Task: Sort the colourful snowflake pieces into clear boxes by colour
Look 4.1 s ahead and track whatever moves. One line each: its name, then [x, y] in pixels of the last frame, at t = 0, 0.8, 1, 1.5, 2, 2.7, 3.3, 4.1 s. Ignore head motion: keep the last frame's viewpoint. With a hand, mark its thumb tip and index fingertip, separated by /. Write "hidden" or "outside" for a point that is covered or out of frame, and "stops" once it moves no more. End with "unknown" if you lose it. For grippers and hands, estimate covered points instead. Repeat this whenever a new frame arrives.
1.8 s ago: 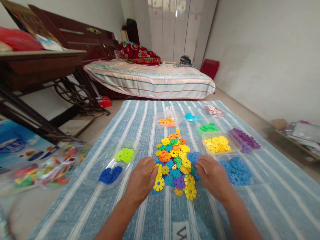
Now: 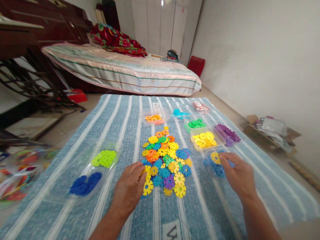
left hand: [145, 172]/[146, 169] [144, 174]/[145, 169] [144, 174]/[146, 170] [145, 174]/[146, 170] [143, 173]/[146, 171] [143, 172]/[146, 172] [135, 172]/[140, 173] [136, 172]/[140, 174]
right hand: [220, 156]/[216, 157] [171, 171]/[170, 170] [175, 170]/[171, 172] [178, 164]/[178, 161] [181, 163]/[178, 165] [149, 172]/[148, 177] [159, 167]/[159, 161] [153, 173]/[153, 177]

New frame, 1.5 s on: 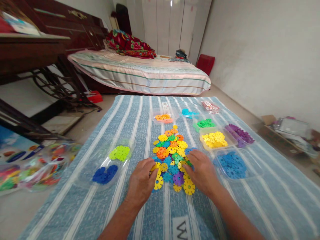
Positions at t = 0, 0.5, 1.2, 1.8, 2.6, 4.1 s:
left hand: [156, 168]/[157, 165] [154, 167]/[157, 165] [154, 166]/[157, 167] [146, 166]/[151, 167] [148, 166]/[152, 168] [150, 167]/[152, 168]
right hand: [187, 161]/[187, 158] [191, 160]/[187, 162] [160, 166]/[159, 171] [169, 163]/[169, 157] [163, 168]/[163, 171] [187, 148]/[188, 143]

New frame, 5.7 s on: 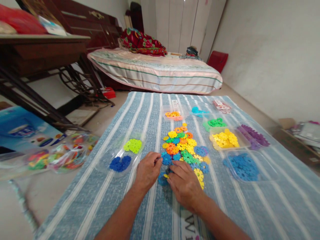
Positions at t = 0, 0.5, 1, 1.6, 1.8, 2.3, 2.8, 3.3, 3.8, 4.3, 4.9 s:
dark blue snowflake piece: hidden hidden hidden [173, 170] [155, 161] [115, 157] hidden hidden hidden hidden hidden
left hand: [161, 158]/[162, 160] [169, 170]/[171, 170] [173, 172]/[171, 173] [174, 170]/[168, 176] [154, 160]/[147, 168] [117, 154]/[114, 158] [184, 165]/[185, 166] [188, 165]/[186, 165] [184, 160]/[182, 164] [119, 157]/[115, 164] [164, 182]/[163, 179]
right hand: [170, 177]/[167, 177] [194, 157]/[192, 154] [183, 170]/[181, 160] [184, 171]/[182, 162] [185, 171]/[182, 163] [187, 170]/[186, 161] [191, 169]/[190, 156] [194, 168]/[190, 156] [192, 170]/[190, 157] [191, 170]/[189, 161] [191, 170]/[189, 162]

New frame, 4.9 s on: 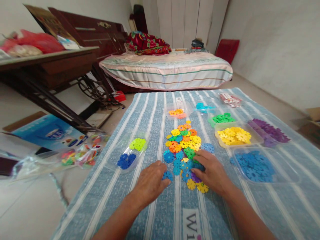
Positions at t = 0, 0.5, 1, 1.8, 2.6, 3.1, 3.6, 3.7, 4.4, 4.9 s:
blue snowflake piece: [167, 176] [176, 161] [210, 150] hidden hidden hidden hidden hidden hidden hidden
purple snowflake piece: [196, 176] [196, 176] [196, 176] [196, 176] [186, 161] [180, 165] stops
light blue snowflake piece: hidden hidden hidden hidden hidden [196, 172] [195, 140] [195, 135] [194, 103] hidden
left hand: [167, 180]/[166, 176] [175, 162]/[173, 165] [212, 152]/[214, 152] [167, 150]/[169, 150] [166, 147]/[165, 147] [166, 148]/[167, 148] stops
right hand: [194, 168]/[192, 160] [192, 168]/[191, 160] [192, 166]/[188, 156] [197, 182]/[192, 168] [180, 163]/[190, 166] [196, 153]/[197, 160] [199, 179]/[194, 177] [198, 178]/[194, 178] [199, 103]/[200, 105] [201, 179]/[196, 169]

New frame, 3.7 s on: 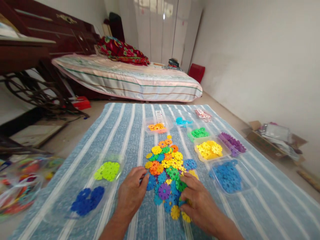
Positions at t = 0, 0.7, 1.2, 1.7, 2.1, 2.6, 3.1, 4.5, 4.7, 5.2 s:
light blue snowflake piece: [180, 155] [178, 121] hidden hidden hidden hidden hidden hidden hidden hidden
large yellow snowflake piece: [189, 211] [189, 211] [189, 211] [189, 211] [189, 211] [189, 211] [190, 204] [188, 210] [190, 211] [195, 177]
left hand: [147, 174]/[148, 174] [146, 175]/[149, 175] [149, 175]/[150, 174] [149, 174]/[150, 173] [149, 173]/[149, 173] [149, 173]/[149, 172] [158, 179]/[158, 178] [106, 176]/[105, 186] [107, 170]/[107, 175] [154, 177]/[154, 182]
right hand: [185, 205]/[182, 206] [182, 122]/[182, 123] [188, 206]/[183, 194] [196, 212]/[191, 197] [198, 202]/[192, 199] [199, 183]/[198, 178] [189, 206]/[185, 200] [190, 207]/[187, 203] [191, 207]/[188, 204] [194, 185]/[193, 189]

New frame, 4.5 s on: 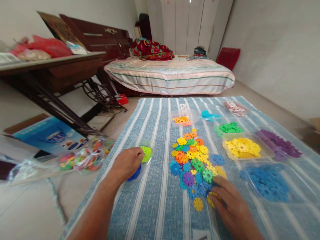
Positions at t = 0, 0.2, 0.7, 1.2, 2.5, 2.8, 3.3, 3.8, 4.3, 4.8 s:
large yellow snowflake piece: [212, 199] [214, 200] [221, 170] hidden hidden hidden hidden hidden hidden hidden
blue snowflake piece: hidden hidden hidden hidden [208, 179] [208, 179] [211, 181] [244, 145] [238, 142] [261, 150]
left hand: [142, 154]/[142, 161] [143, 150]/[143, 154] [180, 161]/[179, 166] [182, 162]/[182, 168] [179, 159]/[180, 163] stops
right hand: [214, 196]/[211, 192] [215, 197]/[212, 193] [220, 178]/[219, 181] [221, 168]/[219, 162] [235, 124]/[233, 124] [210, 168]/[207, 163] [212, 185]/[208, 178] [250, 149]/[246, 149] [241, 144]/[241, 141] [262, 146]/[264, 150]

